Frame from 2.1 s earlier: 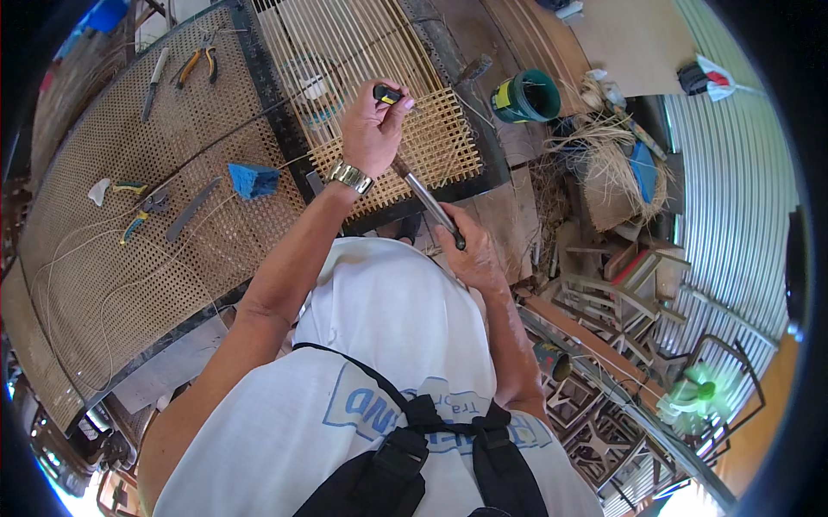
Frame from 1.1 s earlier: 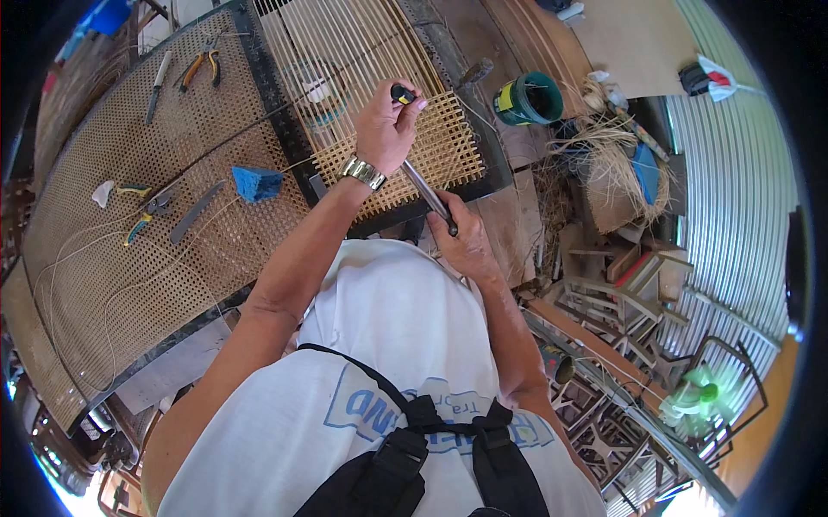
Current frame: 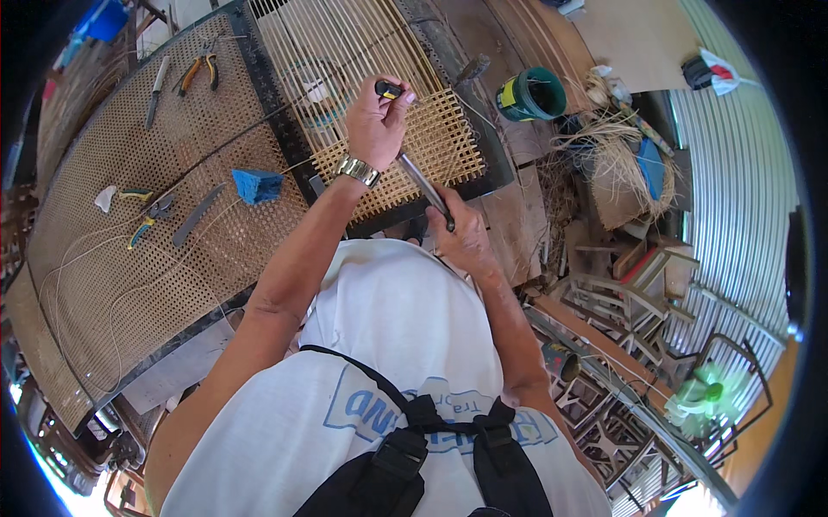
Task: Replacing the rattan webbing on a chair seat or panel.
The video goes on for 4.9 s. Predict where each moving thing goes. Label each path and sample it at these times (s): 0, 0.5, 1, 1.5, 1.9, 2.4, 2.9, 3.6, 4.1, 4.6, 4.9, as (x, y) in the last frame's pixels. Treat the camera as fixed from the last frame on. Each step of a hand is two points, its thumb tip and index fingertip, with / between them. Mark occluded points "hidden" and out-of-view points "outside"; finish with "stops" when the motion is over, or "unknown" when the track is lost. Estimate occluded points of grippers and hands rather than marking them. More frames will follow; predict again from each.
long metal tool with chrome handle: (419, 178) (409, 195) (424, 181) (430, 183) (439, 181) (482, 168) (429, 186) (434, 195) (452, 183) (442, 177) (441, 171)
right hand: (434, 207)/(438, 186) (428, 222)/(428, 201) (441, 209)/(448, 184) (439, 211)/(445, 188) (452, 219)/(458, 194) (483, 212)/(490, 192) (442, 217)/(446, 192) (448, 226)/(452, 202) (460, 225)/(467, 201) (455, 209)/(463, 186) (456, 198)/(462, 174)

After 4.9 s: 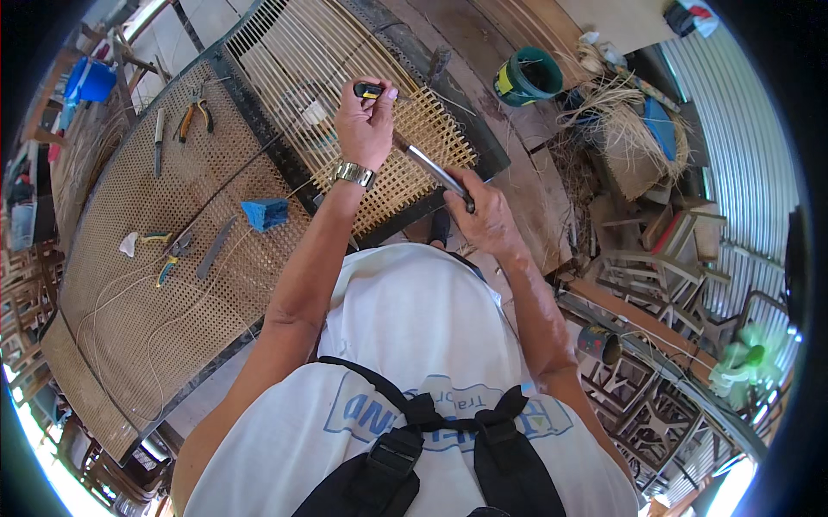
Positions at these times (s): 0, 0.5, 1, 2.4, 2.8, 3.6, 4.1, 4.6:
black and yellow handled awl: (371, 92) (306, 143) (360, 192) (361, 96) (354, 99) (369, 107) (364, 112) (372, 120)
long metal tool with chrome handle: (432, 168) (512, 223) (525, 219) (401, 182) (397, 171) (417, 176) (414, 189) (416, 210)
left hand: (393, 89)/(377, 83) (326, 138)/(318, 133) (380, 190)/(366, 186) (380, 100)/(368, 92) (377, 102)/(364, 94) (389, 113)/(377, 104) (387, 116)/(374, 107) (393, 124)/(381, 113)
right hand: (452, 192)/(454, 168) (516, 266)/(510, 247) (545, 260)/(532, 235) (404, 219)/(410, 205) (403, 200)/(410, 184) (415, 217)/(423, 199) (424, 227)/(432, 208) (426, 241)/(433, 220)

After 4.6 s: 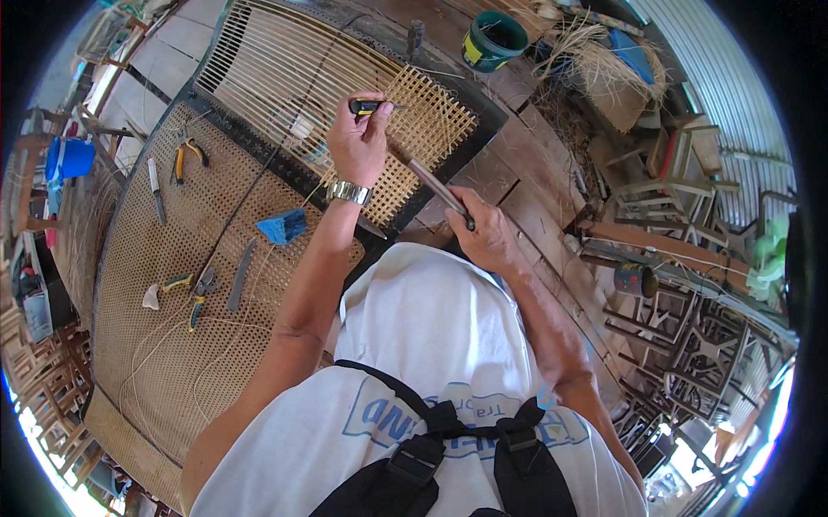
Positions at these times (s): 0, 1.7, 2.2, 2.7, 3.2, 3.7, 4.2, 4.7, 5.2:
black and yellow handled awl: (367, 107) (376, 123) (335, 129) (344, 113) (353, 105) stops
long metal tool with chrome handle: (433, 182) (462, 196) (483, 187) (432, 188) (415, 190) (410, 181) (416, 150) (412, 167) (416, 165)
left hand: (389, 106)/(374, 99) (397, 120)/(384, 112) (356, 122)/(342, 120) (364, 108)/(351, 105) (374, 102)/(359, 99) stops
right hand: (451, 210)/(453, 188) (484, 227)/(485, 205) (490, 227)/(489, 213) (451, 220)/(452, 203) (432, 209)/(431, 192) (427, 197)/(427, 179) (428, 185)/(431, 168) (423, 190)/(425, 174) (435, 194)/(435, 175)

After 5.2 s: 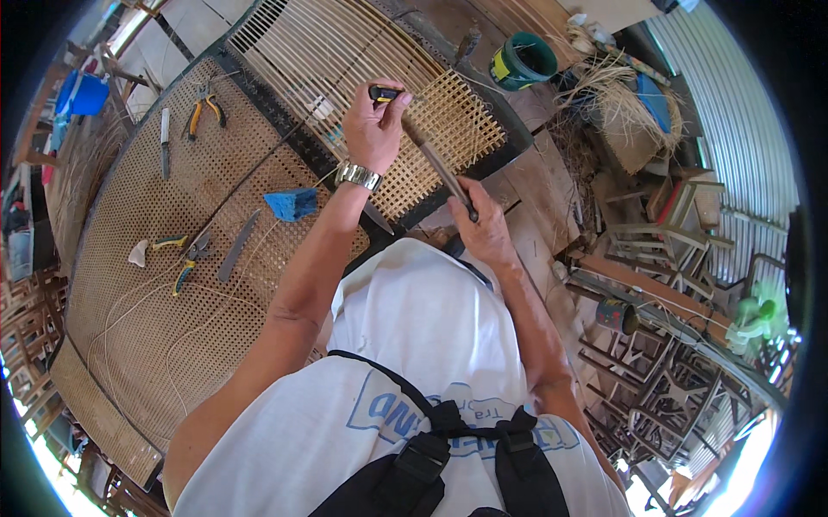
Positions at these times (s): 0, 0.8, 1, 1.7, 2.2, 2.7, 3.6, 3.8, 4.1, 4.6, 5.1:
black and yellow handled awl: (387, 94) (397, 106) (395, 104) (399, 109) (406, 112) (415, 113) (387, 101) (401, 100) (406, 95) (411, 101) (408, 106)
long metal tool with chrome handle: (440, 168) (453, 164) (443, 189) (440, 200) (450, 197) (494, 166) (447, 195) (487, 174) (501, 154) (469, 188) (468, 195)
left hand: (408, 97)/(395, 89) (417, 108)/(403, 98) (416, 106)/(402, 97) (418, 113)/(405, 103) (428, 115)/(414, 105) (433, 119)/(420, 108) (412, 102)/(398, 96) (418, 104)/(404, 96) (424, 100)/(410, 92) (431, 107)/(418, 96) (429, 112)/(417, 104)
right hand: (453, 200)/(456, 182) (462, 206)/(465, 187) (458, 217)/(460, 198) (453, 230)/(457, 211) (463, 225)/(467, 206) (488, 207)/(497, 192) (460, 225)/(462, 206) (492, 210)/(497, 196) (505, 189)/(509, 175) (489, 217)/(491, 201) (484, 233)/(487, 215)

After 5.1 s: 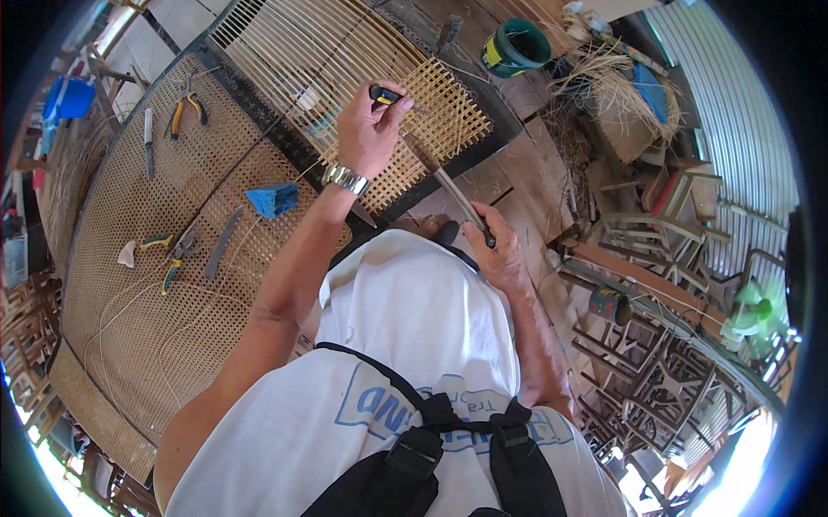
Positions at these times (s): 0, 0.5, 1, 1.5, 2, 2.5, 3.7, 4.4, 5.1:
black and yellow handled awl: (387, 97) (399, 111) (393, 109) (401, 103) (406, 107) (404, 111) (368, 124) (359, 107) (362, 108)
long metal tool with chrome handle: (452, 187) (447, 191) (445, 191) (493, 159) (481, 161) (505, 165) (518, 177) (504, 166) (479, 149)
left hand: (409, 103)/(397, 95) (422, 115)/(408, 102) (412, 113)/(401, 101) (421, 109)/(409, 98) (427, 115)/(415, 102) (429, 119)/(417, 105) (388, 123)/(374, 112) (378, 105)/(365, 96) (389, 106)/(375, 96)
right hand: (468, 226)/(472, 207) (465, 224)/(467, 203) (462, 223)/(464, 203) (495, 203)/(500, 184) (501, 194)/(506, 171) (510, 205)/(515, 182) (532, 220)/(529, 199) (515, 207)/(517, 185) (485, 191)/(488, 170)

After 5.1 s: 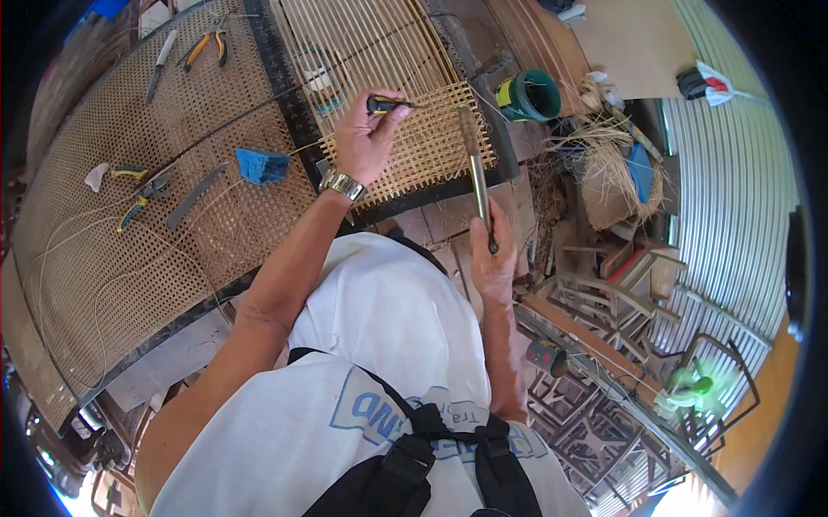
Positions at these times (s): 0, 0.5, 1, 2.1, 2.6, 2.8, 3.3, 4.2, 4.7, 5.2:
black and yellow handled awl: (387, 105) (395, 83) (383, 94) (401, 89) (398, 90) (394, 90) (405, 79) (420, 94) (424, 102) (423, 110)
long metal tool with chrome handle: (479, 180) (485, 151) (461, 168) (488, 150) (435, 177) (431, 177) (490, 155) (504, 159) (473, 180) (490, 192)
left hand: (413, 111)/(403, 98) (413, 90)/(402, 76) (402, 99)/(392, 86) (418, 97)/(407, 84) (414, 99)/(406, 86) (413, 100)/(405, 85) (423, 92)/(415, 79) (434, 108)/(428, 93) (439, 116)/(433, 100) (440, 126)/(435, 111)
right hand: (473, 220)/(480, 201) (481, 192)/(488, 174) (463, 205)/(470, 186) (488, 183)/(495, 167) (452, 206)/(457, 185) (443, 211)/(449, 192) (496, 188)/(503, 169) (499, 195)/(506, 179) (484, 216)/(489, 199) (485, 226)/(491, 210)

